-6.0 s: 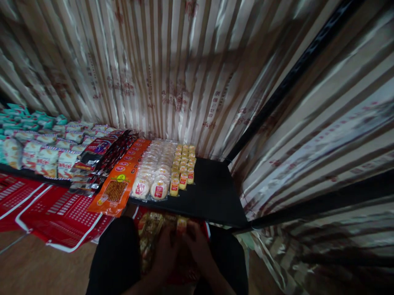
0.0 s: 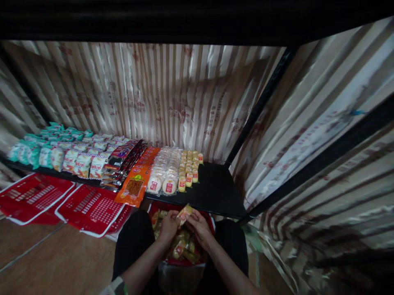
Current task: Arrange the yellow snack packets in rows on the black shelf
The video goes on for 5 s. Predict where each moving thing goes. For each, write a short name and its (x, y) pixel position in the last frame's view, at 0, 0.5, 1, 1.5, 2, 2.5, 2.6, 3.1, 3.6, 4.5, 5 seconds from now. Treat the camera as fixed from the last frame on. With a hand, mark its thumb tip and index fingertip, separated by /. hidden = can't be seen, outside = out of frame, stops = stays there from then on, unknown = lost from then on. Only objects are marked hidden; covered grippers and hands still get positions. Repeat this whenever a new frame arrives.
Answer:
yellow snack packet: (184, 215) (195, 197) (202, 194) (201, 185) (206, 178) (206, 164) (206, 163) (202, 162) stops
left hand: (178, 218)/(180, 215) (192, 205)/(192, 203) (197, 203)/(198, 199) (197, 200)/(200, 192) (208, 189)/(206, 182) (206, 169)/(211, 169) (207, 169)/(210, 169) (208, 171)/(203, 168) (208, 173)/(202, 170) (184, 229)/(189, 225) (173, 242)/(176, 243)
right hand: (186, 215)/(187, 209) (197, 199)/(197, 195) (201, 198)/(202, 192) (201, 188)/(202, 182) (205, 181)/(209, 178) (207, 167)/(209, 165) (206, 165)/(208, 164) (204, 165)/(205, 165) (204, 165)/(204, 164) (192, 204)/(189, 201) (185, 242)/(180, 234)

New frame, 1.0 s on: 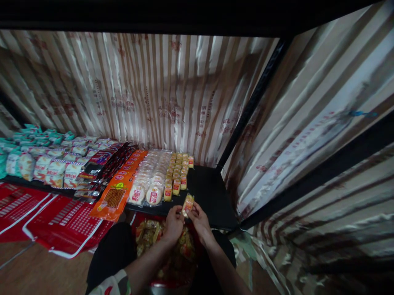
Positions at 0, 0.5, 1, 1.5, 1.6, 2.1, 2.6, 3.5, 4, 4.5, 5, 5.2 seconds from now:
yellow snack packet: (188, 205) (188, 193) (194, 185) (195, 168) (196, 167) (192, 167) stops
left hand: (181, 216)/(184, 210) (182, 212)/(186, 202) (194, 199)/(194, 189) (195, 175)/(200, 174) (196, 175)/(199, 174) (197, 177)/(193, 173) (197, 179)/(192, 175) (166, 246)/(173, 241) (154, 260)/(159, 261) (160, 263)/(164, 251) (160, 251)/(163, 248) (158, 244)/(162, 240)
right hand: (186, 210)/(188, 201) (187, 197)/(190, 189) (193, 189)/(198, 184) (196, 172)/(199, 169) (196, 170)/(198, 168) (194, 170)/(195, 169) (194, 169)/(194, 169) (176, 216)/(174, 212) (170, 258)/(165, 248) (169, 254)/(162, 249) (169, 244)/(170, 234) (166, 241)/(167, 236)

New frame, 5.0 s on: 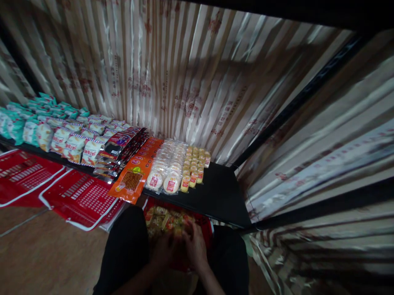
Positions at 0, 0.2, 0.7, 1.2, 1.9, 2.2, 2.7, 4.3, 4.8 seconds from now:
yellow snack packet: (179, 231) (179, 227) (187, 216) (197, 207) (203, 184) (201, 182) stops
left hand: (176, 238)/(177, 235) (177, 231)/(179, 228) (185, 226)/(185, 216) (196, 213)/(195, 209) (206, 200)/(203, 188) (205, 197)/(203, 186) (201, 193)/(200, 186) unknown
right hand: (185, 233)/(185, 223) (184, 230)/(183, 225) (191, 218)/(190, 215) (199, 213)/(199, 207) (204, 188)/(205, 183) (203, 186)/(203, 180) (202, 185)/(202, 177) unknown

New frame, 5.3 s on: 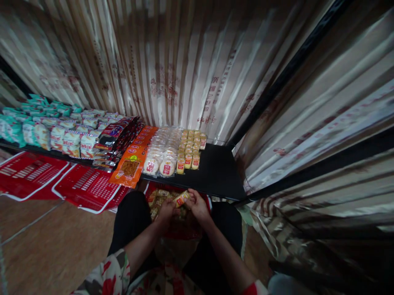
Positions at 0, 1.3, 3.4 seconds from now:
yellow snack packet: (182, 199) (189, 167) (189, 168)
left hand: (174, 202)/(175, 201) (188, 178)/(191, 171) unknown
right hand: (185, 198)/(187, 191) (192, 171)/(194, 167) (179, 207)/(174, 205)

